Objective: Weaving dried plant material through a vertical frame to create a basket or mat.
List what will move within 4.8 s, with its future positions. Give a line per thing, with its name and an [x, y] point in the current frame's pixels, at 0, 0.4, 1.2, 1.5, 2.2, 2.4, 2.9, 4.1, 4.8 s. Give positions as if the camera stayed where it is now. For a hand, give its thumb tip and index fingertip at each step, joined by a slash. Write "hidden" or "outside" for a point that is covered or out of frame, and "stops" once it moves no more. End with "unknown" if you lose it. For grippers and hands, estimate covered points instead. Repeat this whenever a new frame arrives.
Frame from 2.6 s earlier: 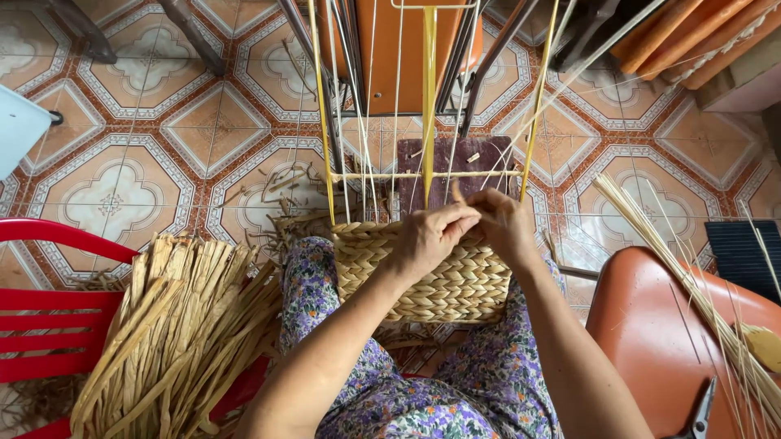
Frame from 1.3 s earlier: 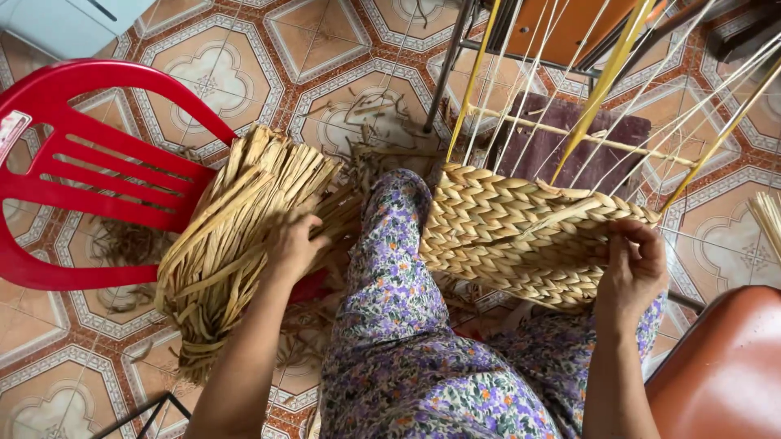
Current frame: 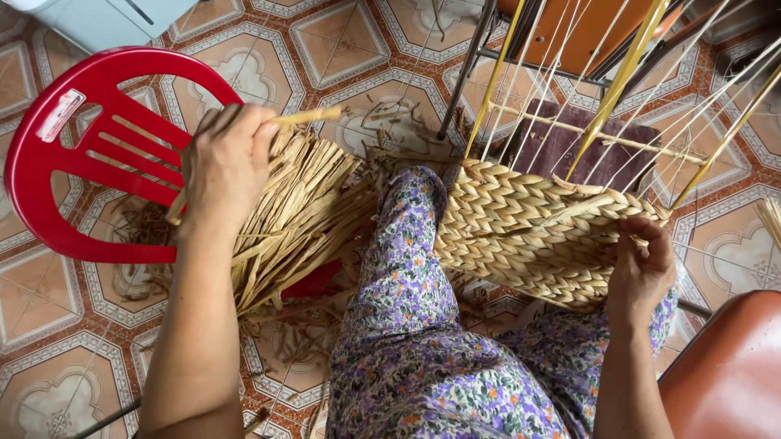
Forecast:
wire frame with partly woven basket panel: [549, 222] [553, 223] [540, 223] [535, 230] stops
long dried plant strand: [226, 146] [77, 122] [308, 131] [397, 134] [440, 206] [440, 203] [437, 217] [489, 272] [472, 178]
short dried plant strand: [561, 217] [561, 217] [561, 217] [561, 217] [555, 232] [547, 235] hidden hidden hidden
left hand: [275, 122]/[269, 125] [118, 112]/[123, 99] [162, 28]/[178, 34] [535, 139]/[540, 134] [585, 204]/[586, 201] [585, 203]/[584, 202] [584, 206]/[577, 195] [591, 217]/[593, 215] [543, 220]/[548, 192]
right hand: [626, 234]/[628, 224] [628, 237]/[630, 226] [620, 243]/[621, 229] [616, 206]/[623, 187] [603, 217]/[607, 213] [603, 219]/[606, 214] [604, 198]/[607, 195] [579, 191]/[576, 185] [589, 188]/[589, 185]

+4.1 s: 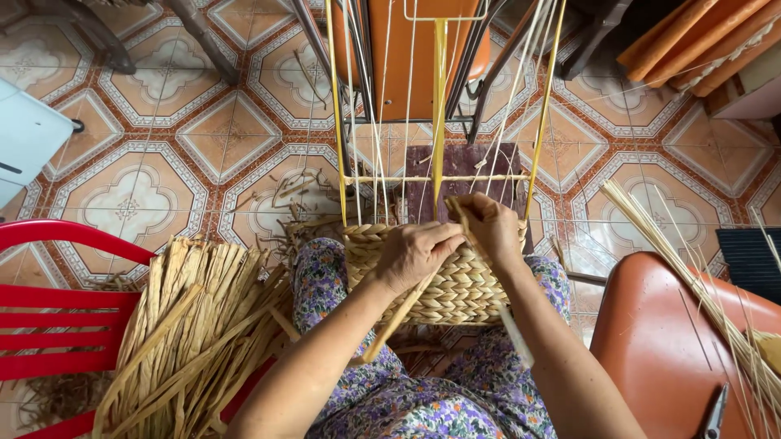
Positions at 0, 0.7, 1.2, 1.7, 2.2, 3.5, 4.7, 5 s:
long dried plant strand: [403, 311] [362, 228] [348, 226] [379, 180] [377, 176] [482, 166] [333, 226] [334, 249]
left hand: [461, 237]/[464, 232] [437, 245]/[430, 221] [431, 207]/[434, 203] [426, 240]/[422, 234] [422, 199]/[427, 199] [412, 210]/[411, 215] [324, 237]/[326, 236] [289, 243]/[312, 265]
right hand: [458, 210]/[453, 205] [461, 206]/[461, 204] [442, 228]/[437, 220] [447, 209]/[460, 197] [457, 232]/[446, 203] [451, 225]/[447, 198] [456, 225]/[451, 198] [498, 232]/[493, 218]

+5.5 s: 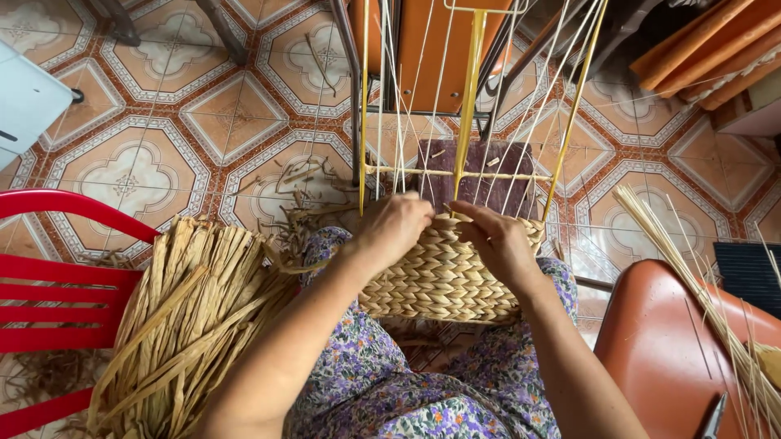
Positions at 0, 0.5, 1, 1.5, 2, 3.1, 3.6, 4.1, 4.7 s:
long dried plant strand: [317, 263] [332, 273] [348, 284] [301, 290] [352, 164] [286, 218] [316, 245] [308, 278] [389, 238]
short dried plant strand: [430, 220] [435, 182] [414, 245] hidden hidden hidden hidden hidden hidden
left hand: [428, 220]/[421, 224] [430, 217]/[426, 218] [413, 217]/[410, 210] [399, 241]/[411, 214] [413, 213]/[410, 212] [371, 217]/[365, 218] [390, 230]/[392, 206] [406, 211]/[398, 207] [394, 215]/[384, 205]
right hand: [457, 225]/[453, 204] [447, 212]/[442, 203] [442, 212]/[437, 211] [459, 200]/[453, 199] [428, 205]/[432, 203] [416, 211]/[418, 209] [434, 192]/[434, 194] [416, 206]/[415, 201] [408, 211]/[405, 211]

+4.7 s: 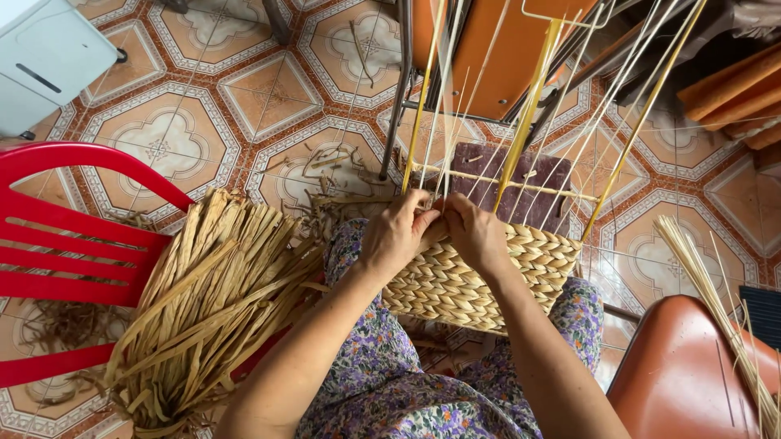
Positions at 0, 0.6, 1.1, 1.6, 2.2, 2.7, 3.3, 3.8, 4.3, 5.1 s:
long dried plant strand: [421, 232] [391, 262] [391, 262] [391, 262] [408, 254] hidden hidden hidden hidden hidden
long dried plant strand: hidden hidden [197, 260] [238, 256] [299, 250] [290, 252] [323, 252] [353, 173] [385, 182] [333, 262]
left hand: [433, 209]/[424, 198] [290, 199]/[288, 193] [219, 231]/[215, 232] unknown
right hand: [446, 208]/[443, 208] [497, 221]/[488, 215] [515, 242]/[508, 236] [500, 238]/[490, 231] [469, 218]/[466, 218] [458, 232]/[461, 232] [465, 192]/[462, 194] [446, 197]/[444, 197] [447, 199]/[444, 194] [446, 192]/[448, 190]

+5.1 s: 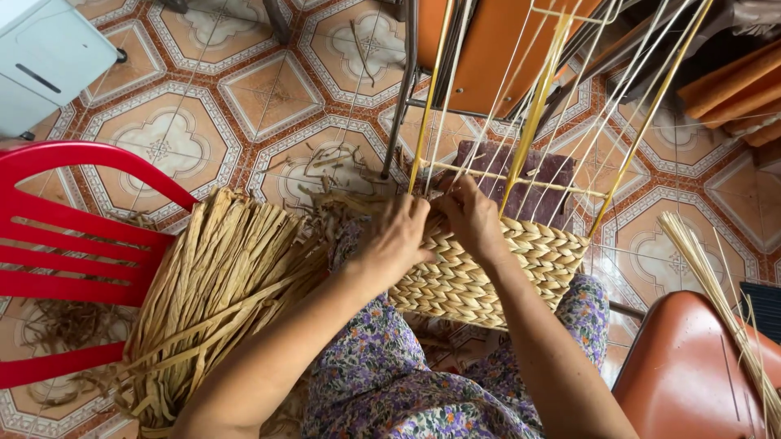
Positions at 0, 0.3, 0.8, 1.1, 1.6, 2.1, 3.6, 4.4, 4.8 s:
long dried plant strand: [336, 262] [315, 249] [351, 125] [384, 129] [276, 208] [294, 256] [335, 245] [343, 191] [348, 188]
left hand: [419, 237]/[417, 208] [411, 218]/[414, 206] [429, 183]/[433, 191] [383, 145]/[412, 169] [408, 214]/[397, 204] [397, 228]/[397, 221] [409, 185]/[427, 179] [305, 164]/[326, 167] [396, 280]/[387, 279]
right hand: [449, 192]/[450, 190] [426, 211]/[426, 200] [444, 195]/[450, 183] [439, 194]/[441, 186] [427, 203]/[422, 196] [447, 188]/[441, 190] [423, 223]/[422, 199] [451, 215]/[443, 213] [391, 190]/[395, 194]

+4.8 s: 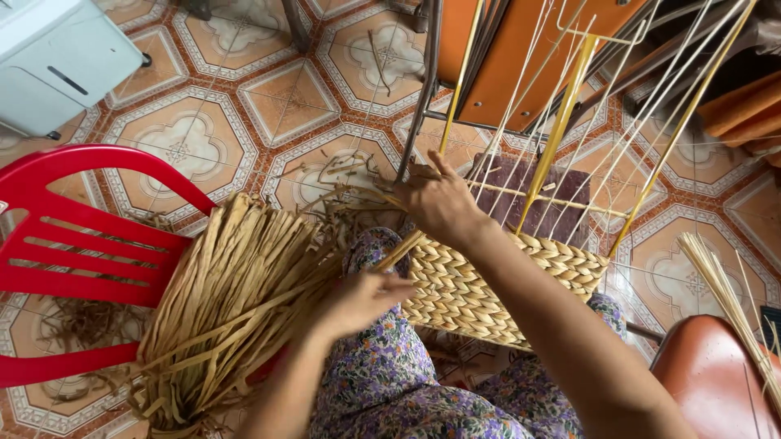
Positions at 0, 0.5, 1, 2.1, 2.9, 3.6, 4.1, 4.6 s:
long dried plant strand: [366, 195] [335, 181] [414, 178] [435, 195] [447, 277] [518, 223] [535, 226] [500, 231]
left hand: [410, 287]/[401, 286] [410, 218]/[412, 216] [418, 208]/[422, 206] [424, 214]/[434, 212] [426, 209]/[432, 206] [429, 207]/[428, 212] [435, 202]/[434, 206] [443, 196]/[448, 200]
right hand: [409, 198]/[412, 202] [391, 189]/[407, 193] [443, 189]/[437, 185] [435, 213]/[436, 206] [470, 318]/[462, 320] [470, 212]/[460, 197] [460, 220]/[448, 217] [484, 235]/[491, 230]

